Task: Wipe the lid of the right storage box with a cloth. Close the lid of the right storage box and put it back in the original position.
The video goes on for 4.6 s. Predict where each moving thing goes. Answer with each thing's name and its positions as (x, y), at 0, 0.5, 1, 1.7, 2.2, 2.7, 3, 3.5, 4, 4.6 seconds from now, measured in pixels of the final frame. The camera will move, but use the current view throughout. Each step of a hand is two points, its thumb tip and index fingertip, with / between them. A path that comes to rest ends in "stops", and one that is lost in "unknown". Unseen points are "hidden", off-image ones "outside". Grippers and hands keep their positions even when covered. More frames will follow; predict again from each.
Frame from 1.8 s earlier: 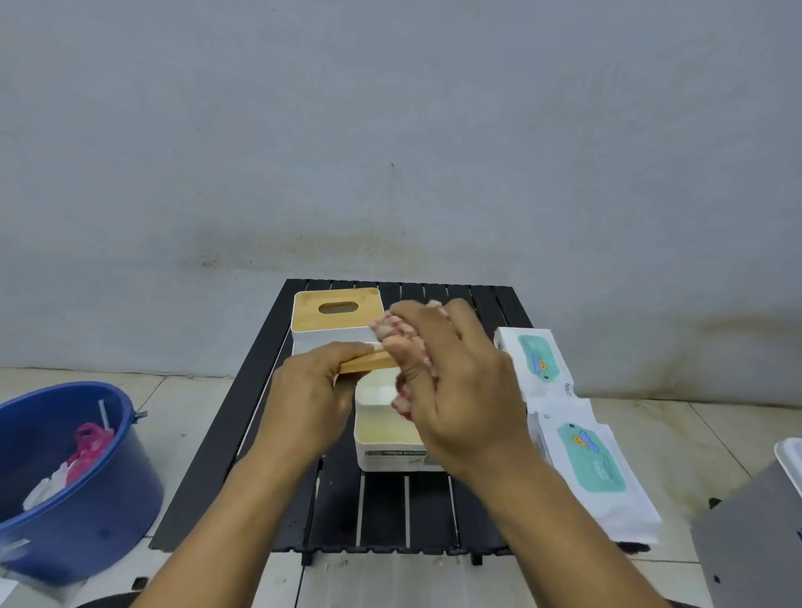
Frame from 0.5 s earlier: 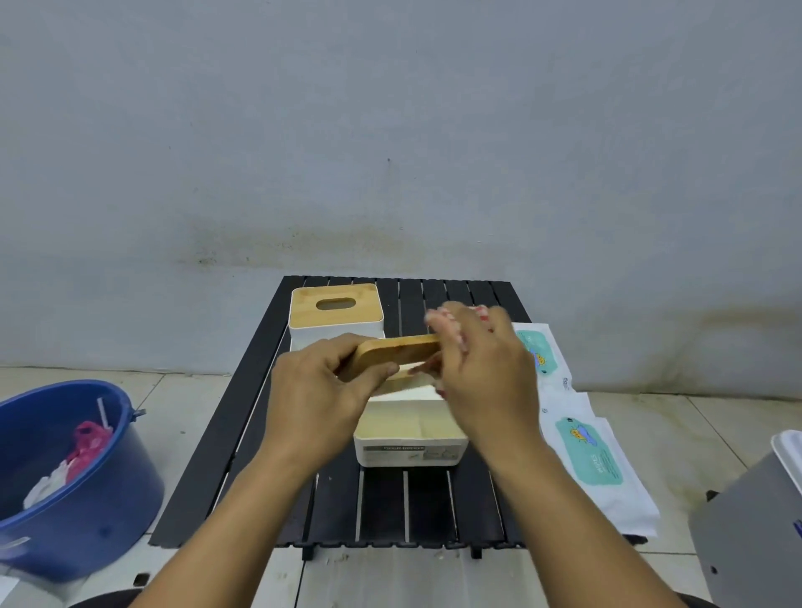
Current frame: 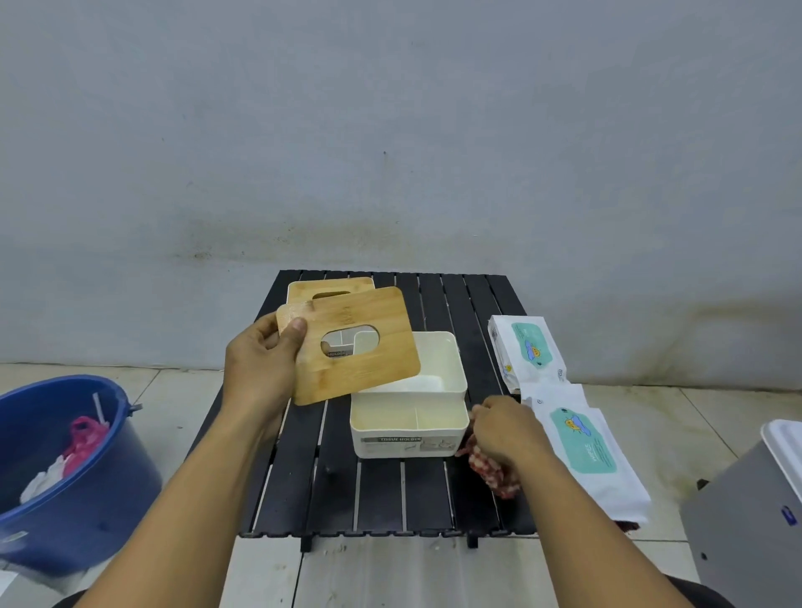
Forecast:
slotted bamboo lid: (350, 342) (352, 347) (400, 339) (409, 361) (427, 357) (438, 351) stops
slotted bamboo lid: (330, 292) (330, 292) (330, 292) (330, 292) (330, 292) (322, 333) (320, 347) (322, 344) (294, 336) (294, 336)
cream storage box: (409, 395) (409, 395) (409, 395) (409, 395) (420, 393) (432, 390) (439, 385) stops
white storage box: (333, 328) (333, 328) (333, 328) (333, 328) (330, 321) (319, 371) (317, 386) (319, 382) (331, 379) (331, 379)
left hand: (297, 318)/(298, 312) (289, 323)/(307, 323) (343, 306)/(357, 310) (356, 355)/(355, 336) (358, 362)/(356, 333) (346, 429)/(347, 386) (351, 444)/(351, 398) (354, 412)/(349, 379) (444, 374)/(430, 350) (500, 371)/(480, 336)
right hand: (484, 409)/(479, 421) (469, 364)/(484, 354) (366, 376)/(365, 344) (378, 385)/(373, 362) (394, 385)/(391, 358) (406, 376)/(403, 349) (412, 370)/(407, 344) (451, 331)/(450, 311) (487, 332)/(478, 322) (510, 342)/(486, 347)

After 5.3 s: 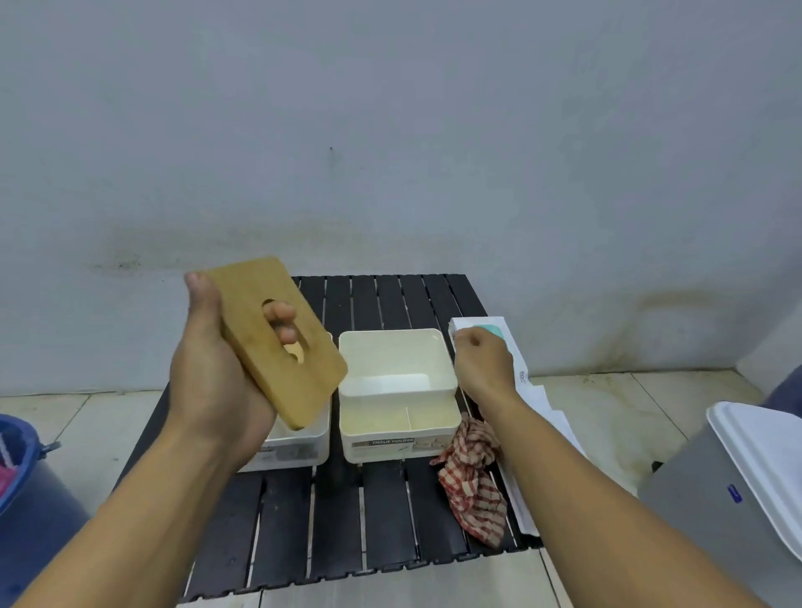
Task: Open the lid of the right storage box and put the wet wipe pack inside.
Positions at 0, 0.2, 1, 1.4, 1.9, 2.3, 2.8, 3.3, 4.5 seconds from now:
slotted bamboo lid: (276, 338) (263, 353) (279, 351) (269, 363) (251, 372) stops
white wet wipe pack: (491, 349) (491, 349) (467, 318) (409, 322) (348, 370) (282, 352) (299, 360) (354, 404) (375, 316)
left hand: (197, 272)/(286, 273) (184, 298)/(269, 293) (241, 312)/(265, 330) (238, 314)/(256, 338) (282, 320)/(277, 310) (266, 318)/(338, 309) (281, 323)/(346, 317) (330, 350)/(378, 360) (262, 279)/(306, 277)
right hand: (470, 339)/(460, 355) (485, 333)/(482, 334) (454, 313)/(491, 296) (399, 312)/(434, 281) (337, 345)/(384, 316) (339, 386)/(329, 354) (351, 342)/(353, 348) (414, 307)/(412, 313) (376, 330)/(371, 258)

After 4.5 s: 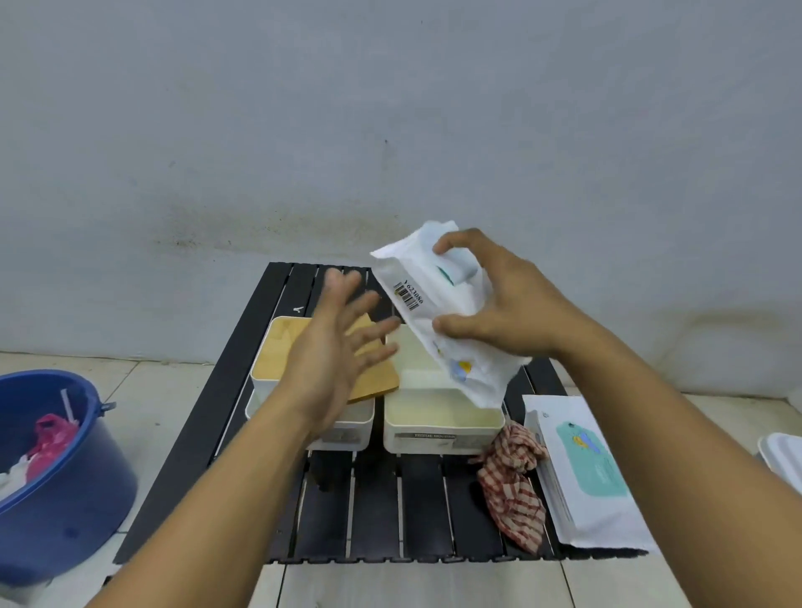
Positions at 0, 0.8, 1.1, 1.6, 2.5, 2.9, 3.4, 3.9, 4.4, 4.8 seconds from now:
slotted bamboo lid: (361, 361) (320, 335) (314, 341) (314, 341) (314, 341) (314, 341) (315, 338) (321, 323) (436, 342) (439, 350)
white wet wipe pack: (449, 311) (450, 349) (451, 353) (440, 359) (428, 369) (430, 368) (431, 366) (431, 366) hidden hidden
left hand: (335, 266)/(368, 267) (379, 383)/(375, 326) (407, 364)/(404, 333) (409, 364)/(395, 372) (438, 414)/(396, 384) (430, 397)/(393, 385) (378, 350)/(355, 322) (363, 333)/(335, 309) (426, 364)/(451, 342) (432, 375)/(454, 358)
right hand: (437, 325)/(438, 253) (447, 371)/(405, 332) (444, 375)/(405, 337) (469, 376)/(480, 355) (417, 369)/(467, 404) (438, 382)/(494, 405) (456, 356)/(463, 370) (518, 358)/(499, 362) (518, 356)/(500, 358) (494, 356)/(485, 343)

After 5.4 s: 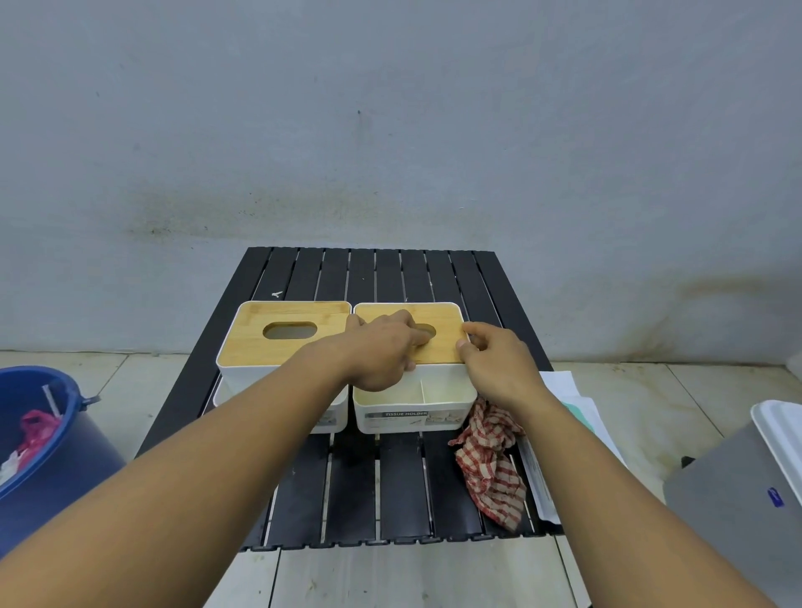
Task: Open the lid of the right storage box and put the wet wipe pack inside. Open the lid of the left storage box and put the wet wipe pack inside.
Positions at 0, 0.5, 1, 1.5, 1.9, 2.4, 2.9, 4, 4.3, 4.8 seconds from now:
slotted bamboo lid: (287, 332) (287, 332) (287, 332) (273, 337) (255, 315) (131, 303) (176, 396) (154, 416) stops
white storage box: (282, 374) (282, 374) (282, 374) (282, 374) (278, 389) (305, 376) stops
white wet wipe pack: (568, 441) (568, 441) (568, 441) (568, 441) (568, 441) (568, 441) (568, 441) (553, 453) (537, 427) (533, 385)
left hand: (411, 357)/(431, 334) (417, 354)/(436, 330) (354, 336)/(331, 304) (356, 357)/(331, 319) (329, 306)/(306, 276) (151, 234)/(139, 245) (236, 361)/(210, 348) (233, 365)/(217, 346) (237, 362)/(221, 343) (233, 336)/(217, 321)
right hand: (463, 338)/(466, 319) (462, 342)/(473, 318) (459, 343)/(464, 333) (361, 393)/(366, 342) (333, 380)/(336, 331) (333, 377)/(344, 378) (350, 371)/(359, 372) (513, 394)/(531, 374) (505, 376)/(533, 359) (507, 373)/(544, 342)

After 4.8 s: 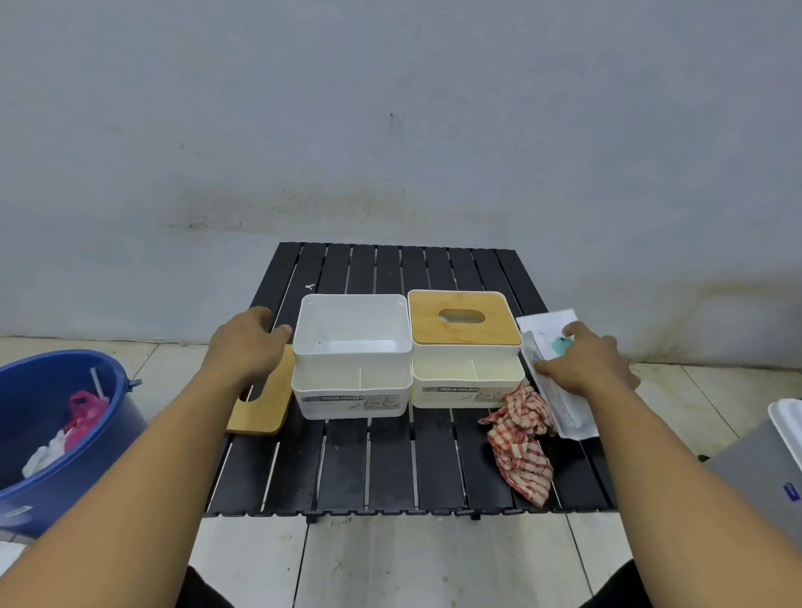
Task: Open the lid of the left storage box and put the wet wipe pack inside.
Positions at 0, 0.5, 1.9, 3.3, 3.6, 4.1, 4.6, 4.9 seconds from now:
white wet wipe pack: (563, 371) (423, 300) (338, 266) (353, 275) (335, 264) (326, 257) (338, 297) (340, 309)
left hand: (281, 321)/(264, 308) (343, 256)/(358, 272) (304, 271)/(322, 257) (297, 268)/(314, 261) (288, 263)/(307, 252) (278, 260)/(290, 251) (291, 283)/(295, 284) (294, 296)/(298, 297)
right hand: (534, 362)/(568, 335) (404, 329)/(407, 269) (339, 254)/(363, 259) (452, 280)/(456, 281) (401, 225)/(415, 225) (391, 255)/(389, 266) (378, 333)/(383, 311) (385, 342)/(385, 313)

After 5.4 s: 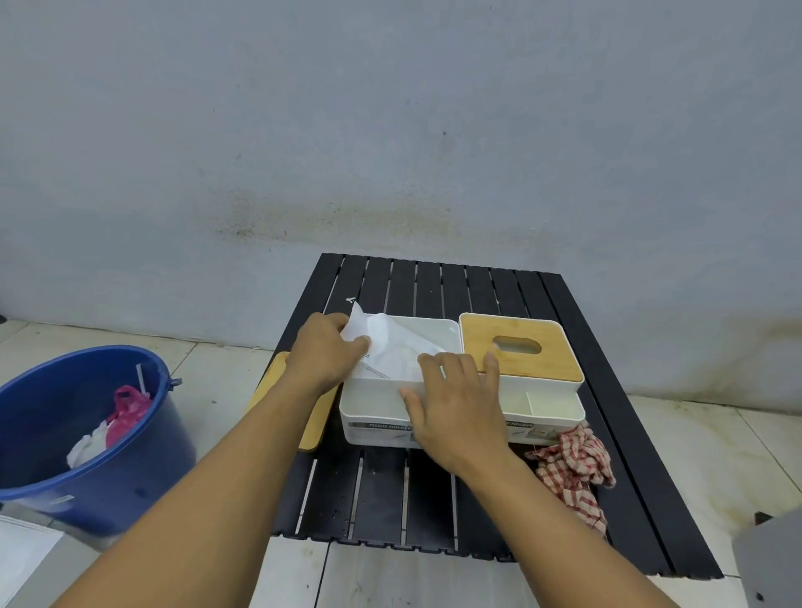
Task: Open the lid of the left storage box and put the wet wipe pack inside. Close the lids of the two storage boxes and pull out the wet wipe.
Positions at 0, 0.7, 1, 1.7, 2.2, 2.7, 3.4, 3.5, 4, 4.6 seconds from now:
slotted bamboo lid: (297, 402) (297, 402) (297, 402) (291, 398) (413, 346) (436, 347) (442, 355) (440, 355) (436, 353) (434, 358)
white wet wipe pack: (393, 350) (411, 362) (404, 360) (404, 360) hidden hidden hidden hidden hidden hidden
left hand: (368, 340)/(357, 334) (380, 357)/(375, 328) (364, 317)/(359, 294) (347, 383)/(280, 350) (414, 382)/(416, 293) (418, 382)/(432, 306) (456, 358)/(436, 346) (455, 358)/(441, 342) (453, 353)/(447, 328) (448, 357)/(432, 336)
right hand: (411, 388)/(426, 370) (410, 396)/(428, 399) (411, 398)/(425, 396) (412, 400)/(422, 391) (485, 348)/(485, 339) (505, 381)/(496, 345) (502, 387)/(496, 352) (503, 387)/(496, 352) (502, 387)/(497, 351) (493, 385)/(500, 353)

